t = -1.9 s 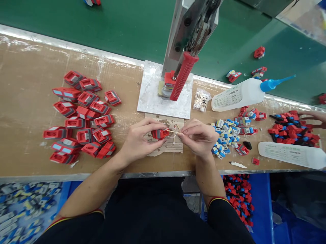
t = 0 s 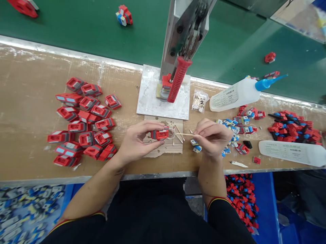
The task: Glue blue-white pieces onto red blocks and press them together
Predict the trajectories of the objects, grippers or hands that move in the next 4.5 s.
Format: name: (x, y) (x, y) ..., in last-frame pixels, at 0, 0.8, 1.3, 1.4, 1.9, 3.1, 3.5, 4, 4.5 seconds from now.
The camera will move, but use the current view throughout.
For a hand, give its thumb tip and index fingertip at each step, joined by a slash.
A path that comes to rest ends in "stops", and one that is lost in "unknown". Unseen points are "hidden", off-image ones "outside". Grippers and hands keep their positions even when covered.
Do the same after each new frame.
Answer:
red toy block: (160, 135) (149, 122) (154, 123) (154, 123) (151, 122) (155, 156) (151, 137) (114, 88) (118, 105)
blue-white toy piece: hidden hidden (207, 124) (190, 124) (158, 129) (158, 171) (150, 148) (120, 101) (123, 117)
red-handled press lever: (178, 80) (178, 80) (178, 80) (178, 80) (178, 80) (178, 80) (178, 80) (179, 84) outside
left hand: (165, 141)/(166, 131) (151, 129)/(145, 114) (156, 134)/(155, 113) (157, 133)/(155, 112) (155, 132)/(154, 111) (157, 178)/(152, 154) (151, 155)/(153, 126) (121, 108)/(113, 81) (125, 119)/(120, 95)
right hand: (189, 136)/(196, 140) (213, 139)/(208, 134) (206, 129)/(200, 117) (193, 130)/(185, 118) (155, 132)/(152, 125) (163, 180)/(159, 139) (153, 150)/(150, 140) (171, 128)/(164, 111) (194, 70)/(195, 72)

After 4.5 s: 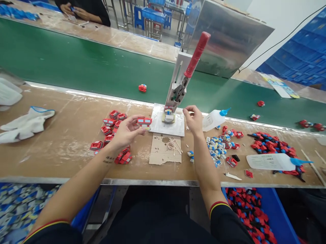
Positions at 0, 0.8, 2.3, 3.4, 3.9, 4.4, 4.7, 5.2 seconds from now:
red toy block: (145, 121) (150, 119) (171, 111) stops
blue-white toy piece: (146, 127) (151, 125) (171, 118) hidden hidden hidden hidden hidden
assembled red and blue-white toy: (168, 112) (184, 112) (205, 103) stops
red-handled press lever: (197, 55) (197, 55) (184, 109) (181, 112) stops
left hand: (149, 127)/(145, 117) (152, 126)/(149, 115) (171, 117)/(171, 109) (169, 117)/(171, 108) (171, 116)/(172, 108) (172, 117)/(172, 109) (170, 118)/(172, 109) (172, 116)/(172, 107)
right hand: (183, 105)/(184, 106) (184, 107)/(189, 109) (180, 115)/(181, 112) (166, 119)/(169, 109) (166, 120)/(166, 110) unknown

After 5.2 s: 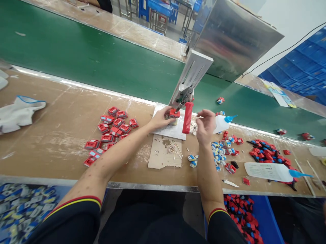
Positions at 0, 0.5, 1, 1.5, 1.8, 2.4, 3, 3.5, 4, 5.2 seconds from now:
red toy block: (133, 123) (133, 123) (137, 119) (142, 113) (158, 127) (157, 133) (158, 133) (172, 144) (172, 147) (167, 141)
red-handled press lever: (187, 118) (181, 118) (180, 113) stops
wooden cotton swab: hidden hidden hidden (176, 150) (176, 149) (177, 147) (183, 142) (184, 144) (178, 146) (178, 147)
left hand: (175, 119)/(175, 109) (174, 117)/(175, 110) (150, 121)/(155, 108) (143, 114)/(146, 113) (153, 120)/(156, 124) (155, 129)/(155, 127) (156, 130)/(156, 129) (173, 152)/(170, 144) (175, 155)/(170, 146) (170, 147)/(164, 140)
right hand: (193, 118)/(196, 110) (173, 122)/(172, 121) (203, 125)/(200, 124) (177, 156)/(176, 151) (174, 149)/(172, 151) (177, 145)/(178, 146) (188, 140)/(191, 141) (191, 144)/(195, 147) (181, 147)/(186, 148) (180, 147)/(182, 149)

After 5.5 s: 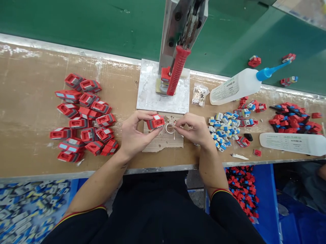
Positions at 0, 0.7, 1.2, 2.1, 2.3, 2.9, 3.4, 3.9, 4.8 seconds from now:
wooden cotton swab: (174, 127) (172, 128) (172, 128) (175, 127) (174, 126) (173, 127) (173, 126) (185, 128) hidden
left hand: (164, 126)/(153, 120) (167, 131)/(158, 126) (165, 130)/(158, 126) (163, 126)/(154, 122) (163, 126)/(154, 121) (166, 130)/(158, 124) (164, 129)/(158, 124) (163, 127)/(155, 123) (154, 132)/(144, 117)
right hand: (174, 125)/(176, 129) (177, 127)/(183, 130) (176, 127)/(182, 130) (177, 126)/(180, 128) (174, 126)/(175, 128) (178, 127)/(187, 128) (178, 125)/(185, 128) (185, 127)/(191, 130) (210, 120)/(206, 115)

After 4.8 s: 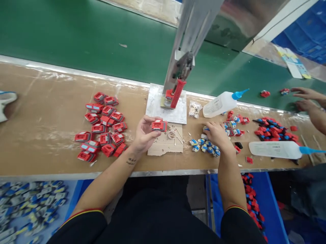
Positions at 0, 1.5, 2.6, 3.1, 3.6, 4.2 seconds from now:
red toy block: (159, 125) (160, 128) (160, 130) (162, 147) (170, 149) (166, 149)
blue-white toy piece: (206, 129) (176, 126) (169, 131) (167, 139) (173, 138) (168, 138)
left hand: (162, 133)/(153, 123) (167, 135)/(159, 127) (164, 135)/(162, 133) (166, 147)/(160, 147) unknown
right hand: (205, 129)/(201, 126) (172, 135)/(179, 121) (162, 139)/(166, 129) (162, 164)/(168, 136) (166, 157)/(176, 133) (164, 152)/(171, 132)

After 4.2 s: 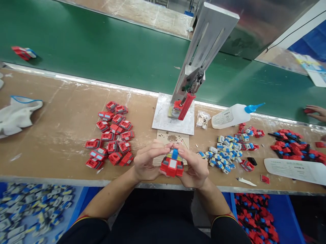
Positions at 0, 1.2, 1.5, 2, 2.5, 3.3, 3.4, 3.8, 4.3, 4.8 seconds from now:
red toy block: (178, 104) (178, 104) (178, 104) (178, 104) (204, 105) (222, 104) stops
red toy block: (172, 167) (161, 118) (165, 114) (163, 112) (162, 104) (179, 104) (179, 105) (178, 104) (178, 105) (176, 107)
blue-white toy piece: (175, 155) hidden hidden hidden hidden (178, 112) (177, 112) (177, 111) hidden hidden
red-handled press lever: (186, 106) (185, 105) (192, 108) (238, 7) (238, 7) (238, 7) (238, 7) (235, 33) (191, 110) (184, 106)
left hand: (169, 176)/(169, 150) (161, 119)/(172, 105) (164, 116)/(175, 103) (164, 115)/(175, 103) (163, 109)/(166, 91) (179, 110)/(177, 100) (179, 110)/(177, 100) (179, 110)/(177, 100) (180, 111)/(178, 101) (174, 112)/(174, 97)
right hand: (169, 167)/(178, 150) (179, 130)/(178, 115) (190, 131)/(183, 117) (199, 94)/(200, 89) (198, 106)/(197, 101) (264, 37)/(254, 24) (274, 9)/outside (209, 57)/(216, 19) (188, 113)/(198, 112) (201, 117)/(200, 117)

